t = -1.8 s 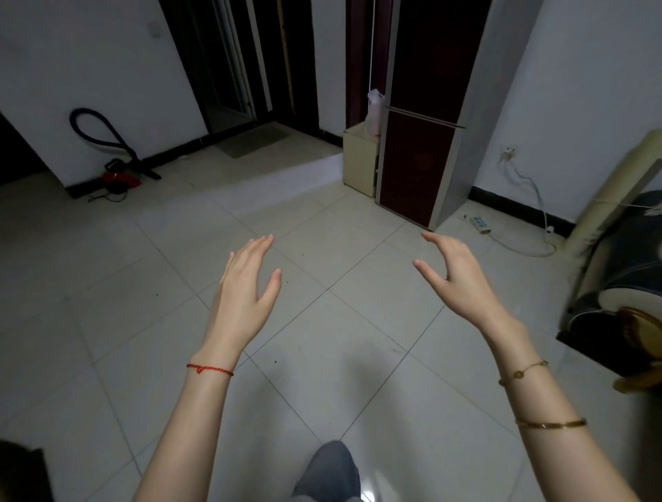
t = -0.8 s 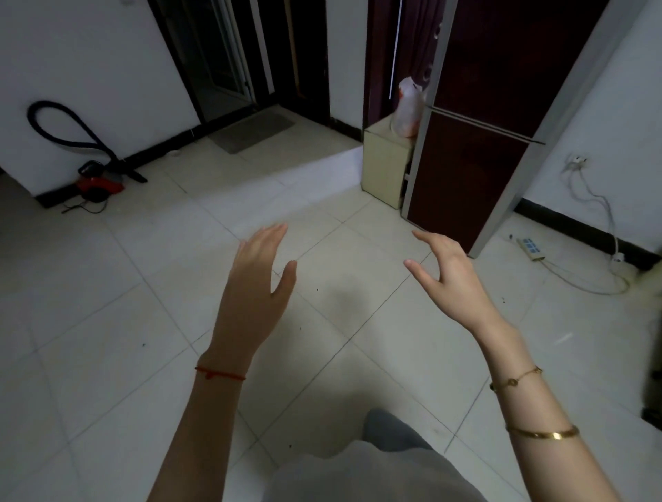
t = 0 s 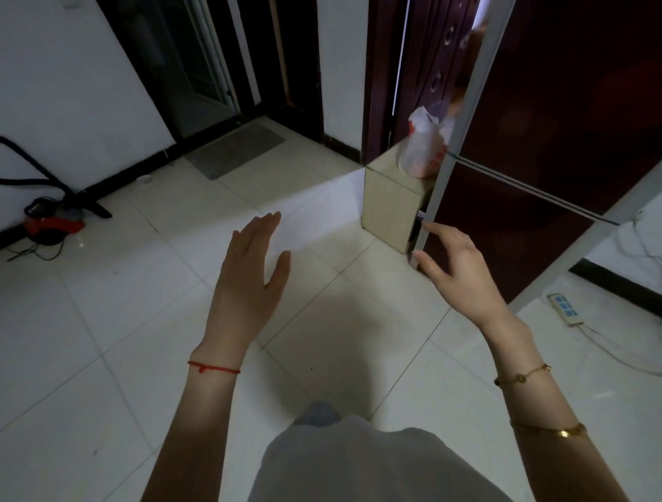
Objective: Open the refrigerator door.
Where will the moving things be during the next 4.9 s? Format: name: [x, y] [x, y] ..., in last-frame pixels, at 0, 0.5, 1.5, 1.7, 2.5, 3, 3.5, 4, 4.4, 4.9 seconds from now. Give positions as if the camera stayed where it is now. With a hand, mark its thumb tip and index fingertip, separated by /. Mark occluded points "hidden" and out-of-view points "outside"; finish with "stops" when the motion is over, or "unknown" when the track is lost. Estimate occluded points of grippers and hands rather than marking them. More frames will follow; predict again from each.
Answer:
dark red upper refrigerator door: [564, 98] [564, 98] [564, 98] [564, 98] outside outside outside outside [635, 18] outside
left hand: [283, 250]/[274, 211] [327, 142]/[325, 121] [406, 69]/[412, 54] [433, 52]/[438, 36] [490, 32]/[493, 24] [485, 39]/[491, 30] [470, 58]/[469, 53] [463, 72]/[470, 79] [489, 63]/[516, 33] [541, 106]/[584, 71]
right hand: [416, 251]/[423, 223] [410, 161]/[421, 147] [454, 82]/[472, 68] [483, 41]/[503, 23] outside outside outside [497, 15]/outside [535, 41]/outside [650, 79]/outside

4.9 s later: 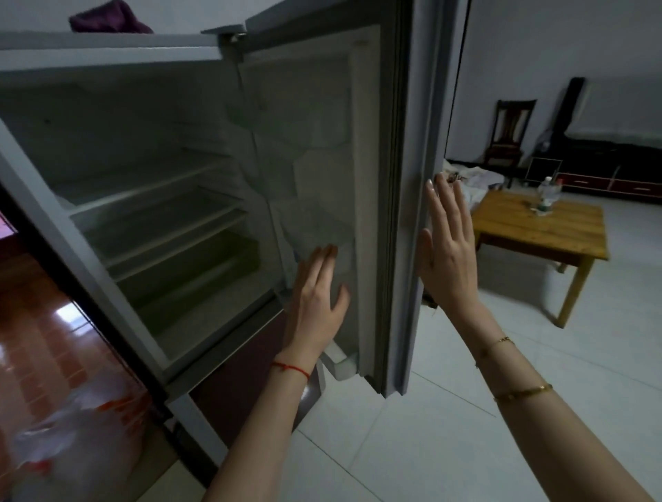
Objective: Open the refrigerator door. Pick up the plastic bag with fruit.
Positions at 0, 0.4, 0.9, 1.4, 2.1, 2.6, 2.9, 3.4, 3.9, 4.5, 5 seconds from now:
dark red upper refrigerator door: [341, 191] [387, 171] [405, 152] [390, 136] [367, 130] [386, 131] [409, 137] [409, 137] [409, 137] [409, 137] hidden
left hand: [343, 283]/[332, 246] [397, 251]/[395, 222] [434, 216]/[432, 192] [437, 195]/[438, 176] [434, 174]/[431, 160] [437, 178]/[434, 159] [424, 194]/[413, 176] [385, 273]/[366, 256] [292, 412]/[257, 399] outside outside
right hand: [431, 224]/[437, 185] [484, 196]/[488, 157] [493, 166]/[495, 131] [478, 147]/[476, 118] [448, 136]/[446, 110] [453, 136]/[455, 112] [453, 154]/[451, 133] [425, 215]/[414, 194] [346, 298]/[327, 278] [216, 373]/[195, 353] [98, 370]/[76, 352]

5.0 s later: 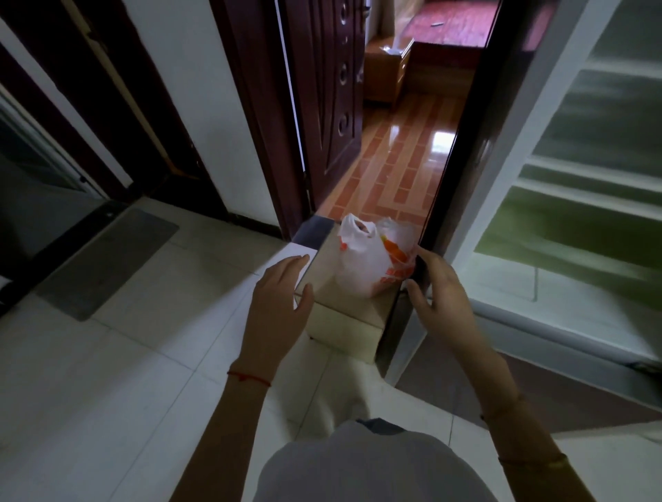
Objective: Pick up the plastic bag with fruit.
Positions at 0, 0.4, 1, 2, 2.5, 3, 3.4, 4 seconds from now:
white plastic bag with red print: [374, 255] [374, 255] [371, 254] [371, 262] [370, 267] [370, 270] [358, 276] [349, 322]
left hand: [308, 283]/[303, 260] [334, 214]/[333, 205] [348, 197]/[346, 189] [342, 217]/[346, 218] [331, 226]/[329, 225] [334, 220]/[336, 218] [323, 215]/[323, 211] [298, 257]/[307, 241]
right hand: [407, 278]/[413, 244] [399, 214]/[404, 198] [395, 213]/[401, 203] [389, 206]/[390, 210] [388, 204]/[388, 211] [392, 212]/[392, 216] [391, 224]/[388, 226] [390, 290]/[386, 288]

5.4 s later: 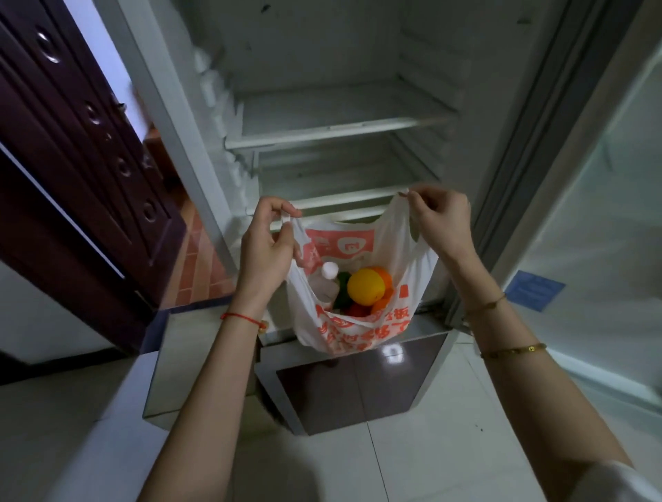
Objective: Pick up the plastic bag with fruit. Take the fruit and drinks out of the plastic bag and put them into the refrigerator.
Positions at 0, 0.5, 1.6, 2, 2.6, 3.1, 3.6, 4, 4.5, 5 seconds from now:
white plastic bag with red print: [357, 285] [355, 274] [361, 283] [361, 277] [375, 294] [394, 308] [393, 309] [399, 305] [390, 293] [376, 284]
clear water bottle with white cap: [326, 284] hidden hidden hidden [353, 272] [506, 260] [541, 311] [520, 316] [519, 312] [518, 308]
yellow apple: [366, 287] [366, 287] [366, 287] [366, 287] [366, 287] [366, 287] [366, 287] [366, 287] [366, 287] [389, 280]
left hand: [283, 226]/[289, 213] [291, 226]/[299, 214] [299, 252]/[302, 236] [296, 247]/[298, 232] [323, 240]/[330, 222] [371, 230]/[381, 217] [369, 227]/[378, 212] [362, 231]/[369, 216] [340, 229]/[347, 212] [314, 234]/[316, 216]
right hand: [412, 192]/[400, 194] [413, 205]/[405, 207] [333, 318]/[310, 310] [298, 305]/[291, 301] [354, 278]/[356, 265] [522, 240]/[533, 235] [545, 291]/[559, 293] [515, 305]/[529, 309] [489, 251]/[508, 244] [392, 284]/[396, 243]

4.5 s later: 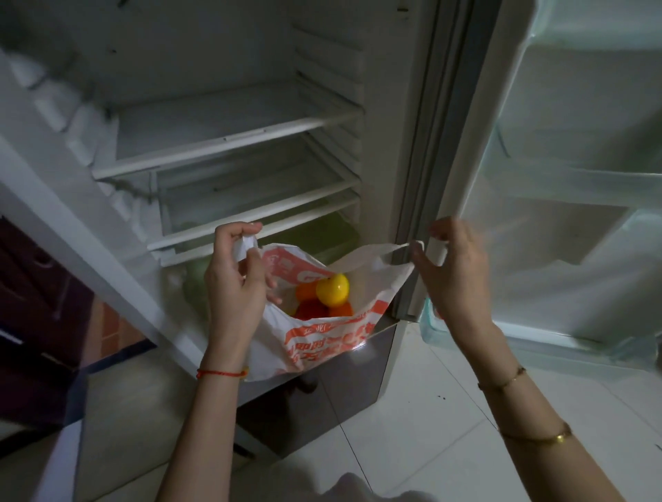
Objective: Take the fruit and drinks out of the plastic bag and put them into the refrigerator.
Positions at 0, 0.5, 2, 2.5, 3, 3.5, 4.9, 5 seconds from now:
white plastic bag with red print: [323, 311] [307, 304] [301, 308] [299, 302] [313, 309] [315, 308] [281, 305] [282, 306]
clear water bottle with white cap: [446, 291] [430, 281] stops
yellow apple: [332, 289] [328, 286] [146, 102] [144, 112] stops
red bell pepper: [310, 311] [310, 311] [310, 311] [310, 311] [310, 311] [303, 326] [176, 194] [175, 194]
left hand: [255, 250]/[258, 231] [225, 262]/[223, 240] [201, 252]/[204, 260] [208, 250]/[209, 255] [224, 260]/[222, 262] [230, 268]/[230, 270] [200, 248]/[201, 251] [203, 247]/[203, 250]
right hand: [414, 244]/[430, 233] [332, 290]/[328, 245] [143, 124]/[159, 77] [158, 128]/[186, 87] [313, 287]/[316, 294] [297, 328]/[292, 317] [172, 216]/[203, 189] [172, 217]/[204, 190]

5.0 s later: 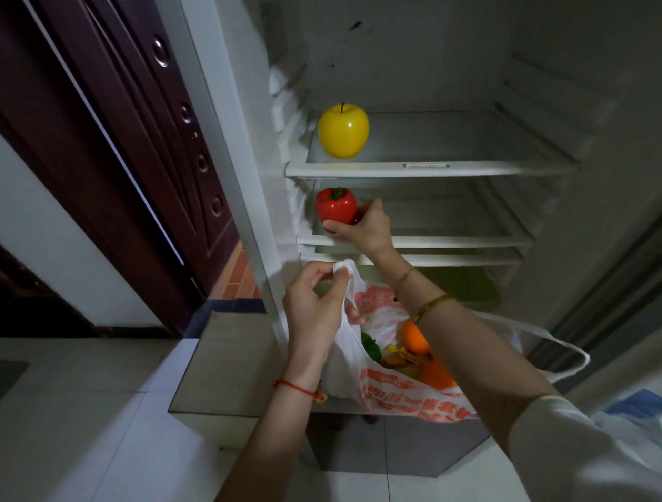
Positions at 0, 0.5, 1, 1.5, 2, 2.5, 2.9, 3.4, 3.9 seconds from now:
white plastic bag with red print: [401, 362] [420, 371] [435, 370] [432, 368] [414, 364] [413, 356] [419, 363] [439, 384] [435, 390]
green bell pepper: [370, 347] [370, 347] [364, 352] [376, 330] [394, 212] [376, 207] stops
tan oval fruit: hidden [407, 377] [407, 377] [407, 377] [407, 377] [407, 377] [407, 377] [396, 377] [387, 378]
left hand: [347, 269]/[346, 273] [344, 282]/[345, 285] [344, 301]/[342, 305] [344, 287]/[343, 289] [343, 273]/[344, 277] [347, 270]/[345, 274] [348, 275]/[350, 277] [363, 312]/[363, 315] [356, 314]/[356, 317]
right hand: [325, 225]/[359, 207] [397, 317]/[396, 334] [355, 369]/[367, 352] [376, 343]/[381, 307] [391, 226]/[413, 192] [377, 218]/[396, 188] [410, 239]/[416, 226] [392, 391]/[398, 374] [378, 388]/[385, 366]

